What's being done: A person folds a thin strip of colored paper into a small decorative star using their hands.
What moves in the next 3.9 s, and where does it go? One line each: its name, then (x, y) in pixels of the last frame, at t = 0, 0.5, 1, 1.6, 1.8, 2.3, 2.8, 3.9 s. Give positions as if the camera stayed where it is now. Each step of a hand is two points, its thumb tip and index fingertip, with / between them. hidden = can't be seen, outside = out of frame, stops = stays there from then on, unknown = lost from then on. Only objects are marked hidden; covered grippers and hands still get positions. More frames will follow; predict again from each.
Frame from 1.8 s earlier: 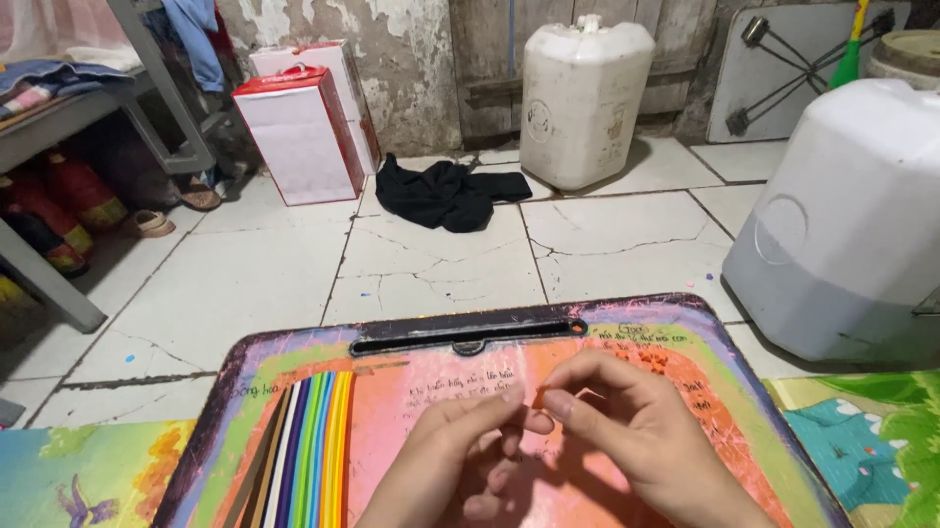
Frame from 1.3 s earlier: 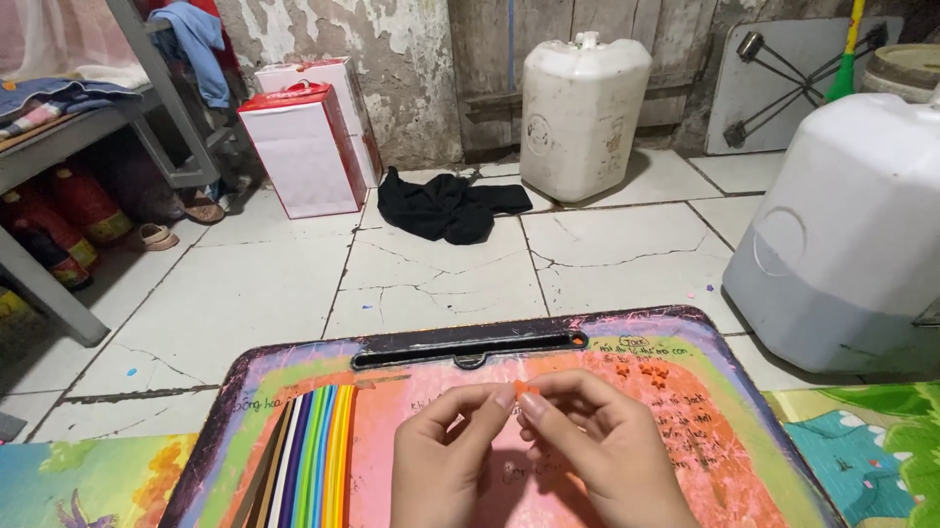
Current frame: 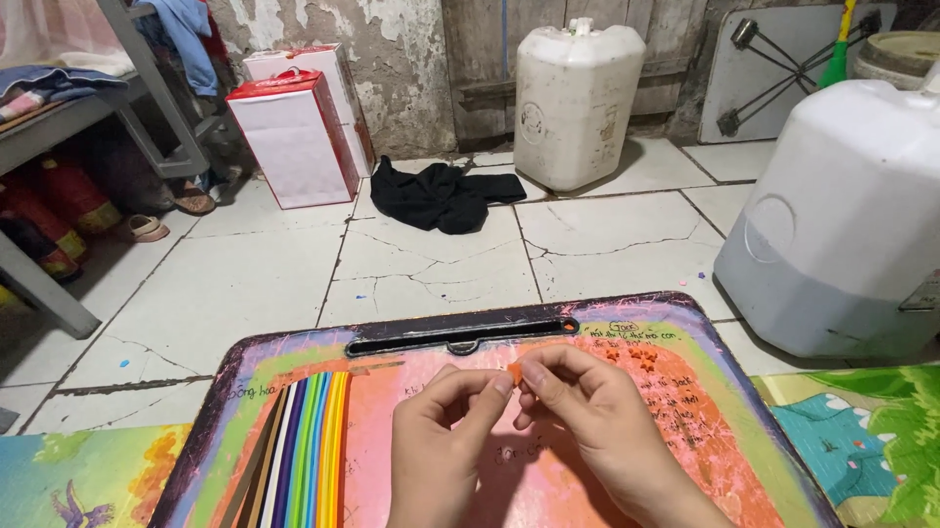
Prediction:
right hand: (529, 370)/(517, 376) (528, 370)/(519, 379) (545, 352)/(521, 360) (531, 368)/(524, 386) (531, 370)/(525, 383) (518, 384)/(516, 365) (524, 376)/(519, 364) (535, 367)/(521, 365)

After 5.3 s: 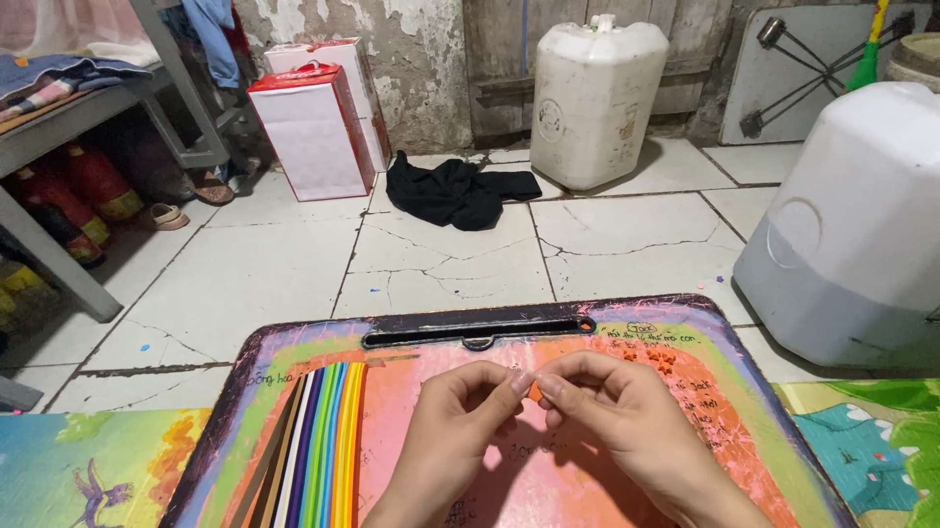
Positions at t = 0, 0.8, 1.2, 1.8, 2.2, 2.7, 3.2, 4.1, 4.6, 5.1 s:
small orange paper star: (535, 390) (526, 380) (528, 386) (527, 380) (530, 382) (539, 376) (541, 375) (533, 406) (541, 410) (543, 405)
left hand: (529, 377)/(528, 399) (517, 369)/(519, 401) (522, 377)/(521, 402) (520, 369)/(523, 386) (520, 367)/(514, 407) (531, 382)/(539, 383) (527, 381)/(539, 378) (524, 387)/(522, 403) (533, 398)/(531, 408) (541, 394)/(535, 405)
right hand: (542, 384)/(534, 391) (535, 377)/(527, 379) (536, 382)/(530, 383) (534, 383)/(521, 367) (536, 398)/(533, 380) (552, 394)/(547, 375) (554, 391)/(549, 380) (550, 404)/(541, 415) stops

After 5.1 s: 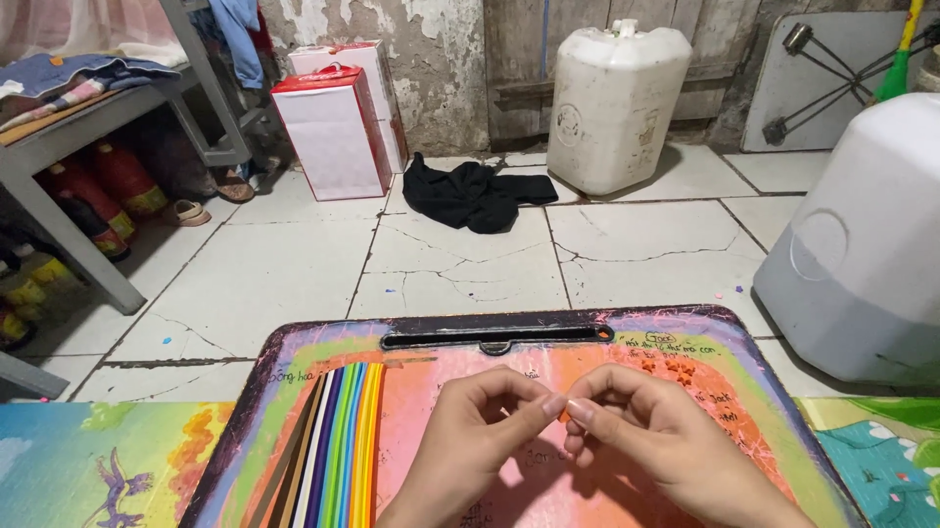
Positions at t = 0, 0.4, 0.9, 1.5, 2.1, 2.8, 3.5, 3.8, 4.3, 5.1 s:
small orange paper star: (564, 412) (557, 381) (548, 380) (545, 382) (542, 380) (544, 379) (552, 368) (552, 367) (550, 373) (542, 377)
left hand: (563, 401)/(556, 412) (547, 375)/(557, 376) (542, 373)/(547, 374) (532, 374)/(540, 372) (528, 368)/(538, 370) (532, 371)/(539, 374) (541, 368)/(557, 367) (542, 369)/(554, 357) (536, 368)/(541, 363) (530, 371)/(539, 364)
right hand: (573, 408)/(567, 423) (570, 378)/(561, 393) (560, 388)/(553, 378) (567, 399)/(555, 382) (560, 394)/(551, 385) (561, 393)/(552, 387) (560, 386)/(550, 361) (560, 385)/(555, 348) (565, 387)/(553, 366) (557, 396)/(546, 378)

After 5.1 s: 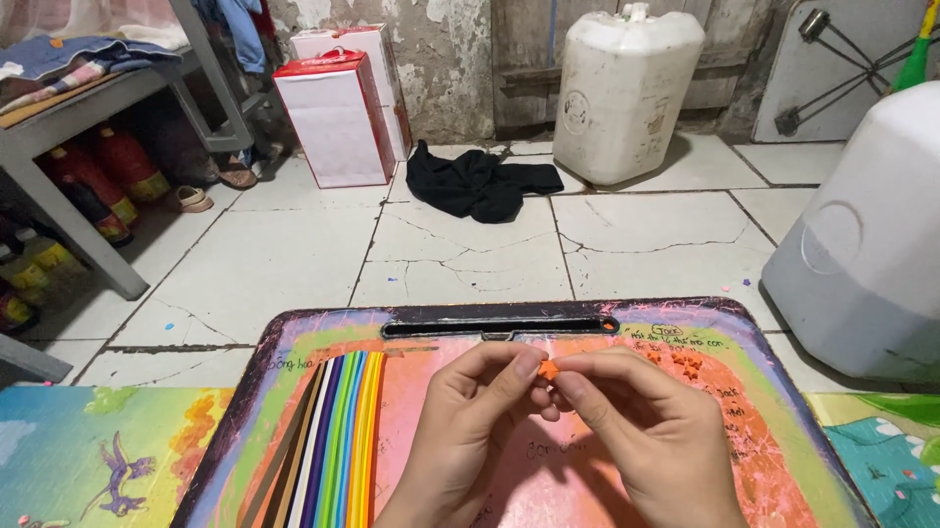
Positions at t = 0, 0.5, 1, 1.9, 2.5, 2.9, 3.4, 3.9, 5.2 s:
small orange paper star: (548, 370) (547, 371) (547, 372) (548, 373) (561, 360) (560, 366) (571, 381) stops
left hand: (536, 363)/(545, 356) (537, 361)/(544, 357) (536, 365)/(544, 361) (537, 355)/(522, 357) (547, 375)/(554, 369) (545, 381)/(550, 387) (558, 390)/(561, 394) stops
right hand: (563, 389)/(552, 370) (562, 392)/(549, 374) (562, 391)/(552, 375) (563, 390)/(544, 366) (565, 383)/(559, 364) (576, 385)/(558, 366) (590, 393)/(585, 395) stops

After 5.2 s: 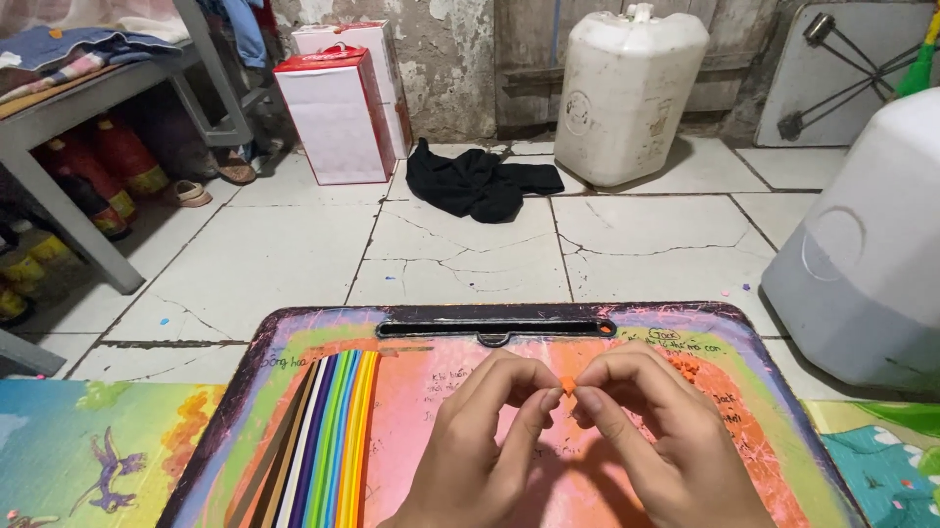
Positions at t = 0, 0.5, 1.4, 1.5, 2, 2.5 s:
right hand: (587, 395)/(583, 401) (598, 386)/(587, 392) (604, 382)/(601, 380) (603, 393)/(595, 390) (604, 398)/(596, 397) (605, 401)/(597, 400)

